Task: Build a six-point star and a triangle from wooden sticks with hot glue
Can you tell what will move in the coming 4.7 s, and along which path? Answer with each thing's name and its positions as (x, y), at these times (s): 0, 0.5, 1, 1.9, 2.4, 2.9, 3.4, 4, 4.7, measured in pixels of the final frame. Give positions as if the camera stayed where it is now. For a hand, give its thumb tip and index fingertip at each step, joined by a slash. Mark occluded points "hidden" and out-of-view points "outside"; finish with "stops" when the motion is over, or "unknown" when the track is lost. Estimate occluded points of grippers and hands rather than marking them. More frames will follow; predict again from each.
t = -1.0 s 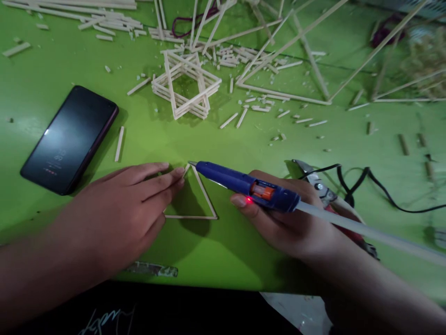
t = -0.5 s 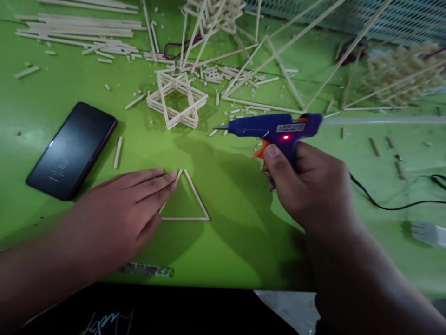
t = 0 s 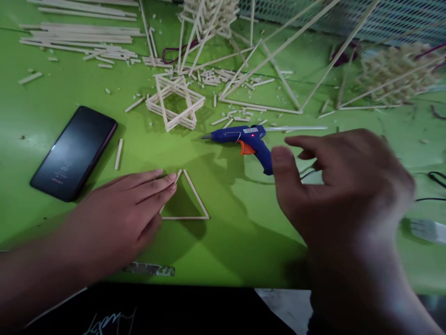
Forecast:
left hand: (161, 210)/(180, 187) (160, 210)/(183, 188) (163, 212)/(188, 191) (162, 215)/(188, 194) (165, 218)/(185, 194) (164, 216)/(184, 197) (165, 216)/(185, 196) (167, 217)/(186, 196) (160, 221)/(176, 199)
right hand: (266, 154)/(266, 151) (199, 190)/(188, 187) (197, 189)/(187, 190) (198, 189)/(186, 189) (199, 189)/(187, 189) (198, 190)/(187, 189) (199, 190)/(187, 188) (199, 190)/(187, 189) (216, 198)/(202, 198)

